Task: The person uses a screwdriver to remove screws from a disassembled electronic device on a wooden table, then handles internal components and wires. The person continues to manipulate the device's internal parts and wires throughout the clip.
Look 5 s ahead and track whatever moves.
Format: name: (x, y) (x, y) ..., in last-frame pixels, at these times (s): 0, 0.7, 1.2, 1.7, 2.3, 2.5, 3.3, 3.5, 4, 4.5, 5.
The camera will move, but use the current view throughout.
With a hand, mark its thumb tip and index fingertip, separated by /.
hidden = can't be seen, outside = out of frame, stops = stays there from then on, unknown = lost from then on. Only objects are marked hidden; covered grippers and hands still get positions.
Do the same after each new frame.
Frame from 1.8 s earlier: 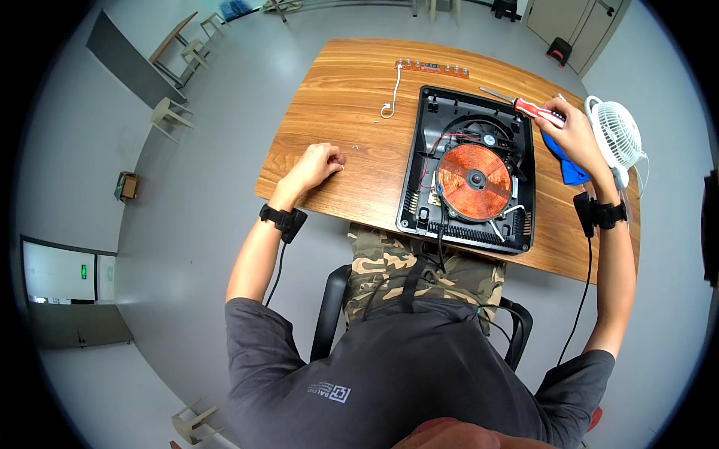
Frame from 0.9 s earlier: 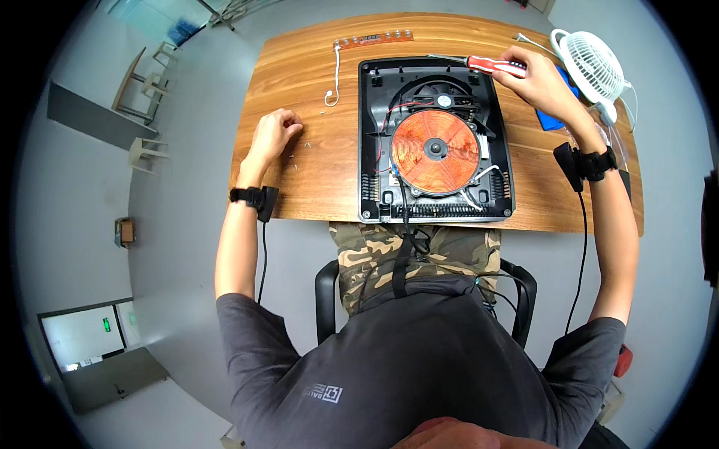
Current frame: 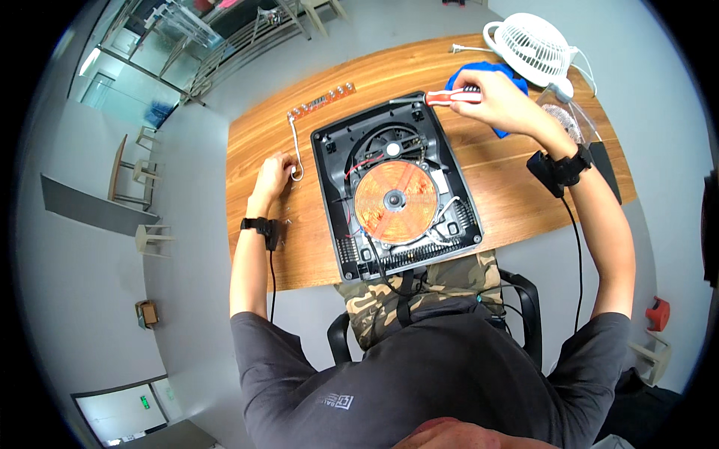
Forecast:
red and white handled screwdriver: (438, 99) (432, 120) (437, 121) (441, 122) (441, 125) (440, 123) (436, 106) (432, 105) (423, 102) (429, 99) (431, 97)
left hand: (291, 166)/(292, 161) (376, 137)/(373, 128) (383, 140)/(381, 132) (383, 143)/(384, 133) (387, 145)/(389, 133) (389, 141)/(390, 129) (423, 136)/(423, 127) (422, 136)/(423, 128) (427, 118)/(420, 102) (434, 110)/(425, 102) (440, 110)/(431, 96)
right hand: (455, 105)/(459, 92) (453, 129)/(451, 109) (460, 131)/(460, 114) (462, 131)/(462, 114) (461, 133)/(463, 118) (457, 123)/(463, 110) (433, 95)/(435, 77) (428, 95)/(431, 76) (405, 88)/(426, 64) (406, 75)/(434, 64) (413, 83)/(441, 67)

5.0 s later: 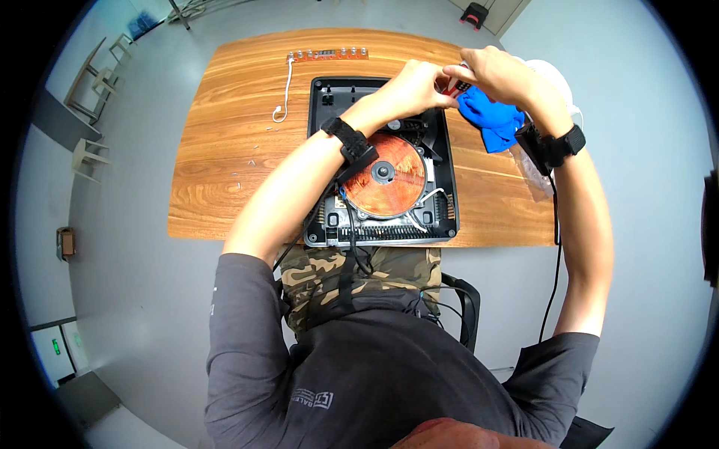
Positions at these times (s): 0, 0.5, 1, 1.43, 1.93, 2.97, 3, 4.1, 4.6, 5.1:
red and white handled screwdriver: (454, 92) (447, 90) (446, 86) (454, 93) (461, 96) (448, 102) (449, 100) (370, 86) (371, 88) (373, 93)
small silver screw: (270, 129) (270, 129) (270, 129) (270, 129) (270, 129) hidden hidden (336, 116) (341, 119) (347, 122)
left hand: (457, 106)/(452, 91) (455, 107)/(444, 96) (449, 102)/(441, 93) (451, 101)/(463, 90) (464, 108)/(457, 97) (275, 126)/(274, 120) (275, 126)/(274, 121) (339, 124)/(337, 118) (339, 124)/(338, 118) (344, 126)/(342, 120)
right hand: (448, 73)/(475, 72) (447, 78)/(463, 70) (455, 86)/(457, 67) (451, 78)/(480, 78) (461, 85)/(487, 87) (456, 91)/(464, 81) (456, 90)/(465, 83) (382, 67)/(397, 57) (382, 70)/(400, 59) (380, 81)/(401, 70)

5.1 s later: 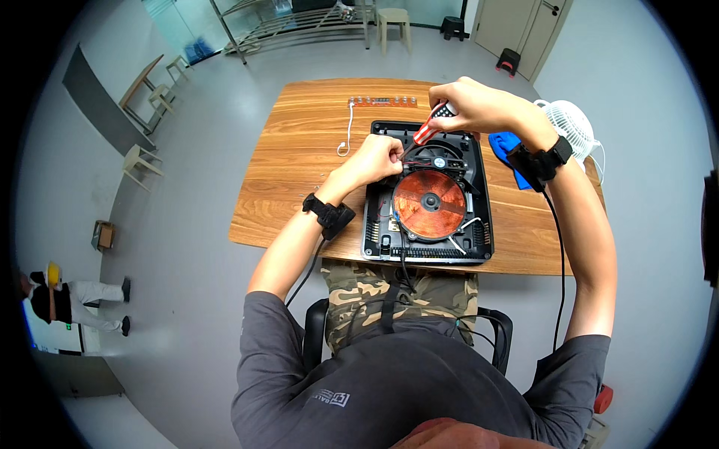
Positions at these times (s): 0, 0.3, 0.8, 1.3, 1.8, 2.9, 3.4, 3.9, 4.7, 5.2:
left hand: (398, 163)/(396, 158) (403, 159)/(400, 156) (413, 157)/(413, 154) (413, 160)/(412, 156) (414, 163)/(413, 159) (402, 154)/(408, 152) (419, 155)/(414, 146) (426, 143)/(422, 132) stops
right hand: (429, 123)/(444, 116) (413, 117)/(429, 101) (427, 115)/(426, 99) (426, 117)/(429, 103) (428, 118)/(430, 102) (416, 122)/(420, 108) (403, 116)/(422, 105) (412, 116)/(428, 111) (409, 117)/(428, 106) (413, 117)/(433, 113)

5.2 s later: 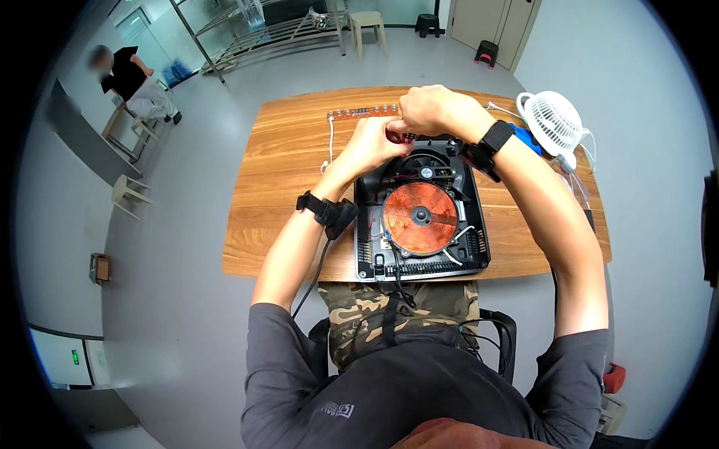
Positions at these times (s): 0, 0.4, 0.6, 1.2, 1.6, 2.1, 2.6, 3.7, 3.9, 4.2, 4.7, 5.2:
red and white handled screwdriver: (404, 137) (399, 129) (398, 135) (394, 137) (397, 132) (397, 140) (400, 144) (418, 120) (484, 121) (502, 178) (493, 188) (495, 192)
left hand: (407, 149)/(404, 137) (407, 147)/(398, 126) (408, 150)/(397, 128) (401, 148)/(394, 135) (402, 146)/(393, 127) (400, 153)/(397, 139) (361, 148)/(363, 137) (331, 162)/(331, 158) (331, 162)/(332, 159) (321, 162)/(321, 159) (307, 158)/(307, 155) (328, 123)/(330, 115)
right hand: (392, 130)/(413, 122) (394, 133)/(399, 119) (385, 128)/(405, 124) (387, 134)/(399, 119) (393, 134)/(391, 117) (385, 134)/(402, 123) (387, 132)/(414, 132) (421, 123)/(448, 111) (484, 125)/(501, 126) (507, 183)/(518, 183) (496, 198)/(506, 193) (497, 176)/(512, 177)

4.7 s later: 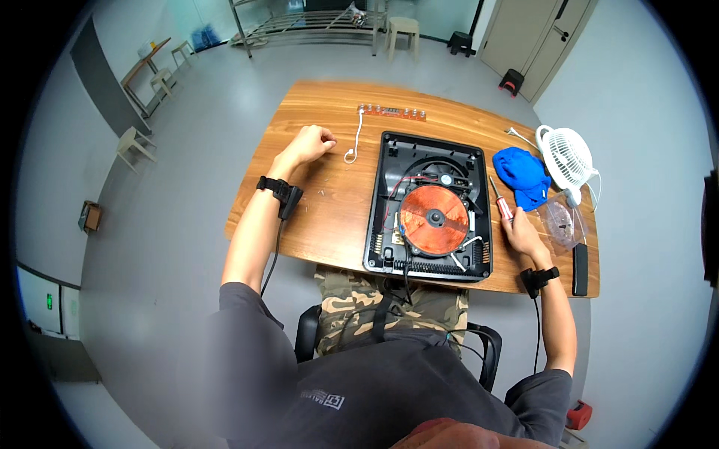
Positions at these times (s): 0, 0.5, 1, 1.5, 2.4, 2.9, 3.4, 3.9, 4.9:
orange control circuit board with white cable: (392, 112) (392, 112) (395, 112) (392, 107) (440, 150) stops
left hand: (333, 143)/(334, 140) (358, 115)/(362, 108) (361, 116)/(364, 109) (360, 114)/(361, 105) (399, 148)/(399, 140) (387, 154)/(397, 136) stops
right hand: (503, 219)/(513, 215) (509, 197)/(522, 201) (434, 117)/(437, 112) (425, 112)/(426, 109) (472, 161)/(470, 153) stops

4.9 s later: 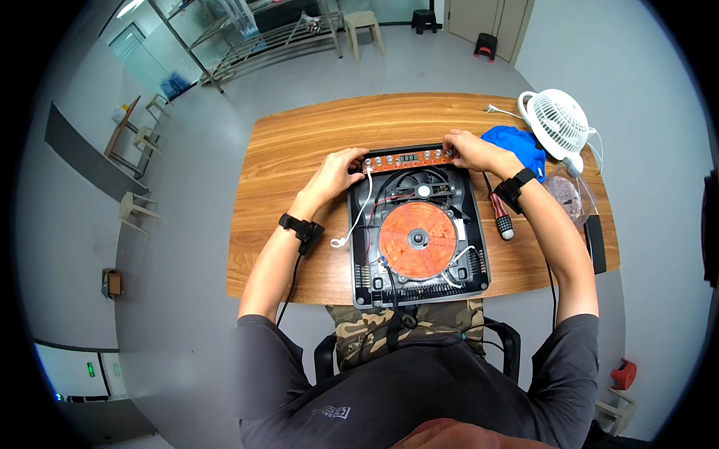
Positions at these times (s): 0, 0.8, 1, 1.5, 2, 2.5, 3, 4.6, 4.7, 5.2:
left hand: (363, 175)/(367, 151) (361, 174)/(364, 153) (362, 174)/(364, 155) (361, 174)/(364, 157) (358, 175)/(367, 153) (345, 201)/(345, 189) (361, 247)/(361, 237) (361, 252)/(363, 247) stops
right hand: (457, 162)/(448, 151) (455, 163)/(447, 152) (455, 162)/(446, 152) (454, 162)/(446, 152) (456, 160)/(445, 148) (465, 153)/(454, 141) (382, 189)/(369, 187) (381, 206)/(367, 210) (380, 207)/(367, 211) (379, 212)/(368, 216)

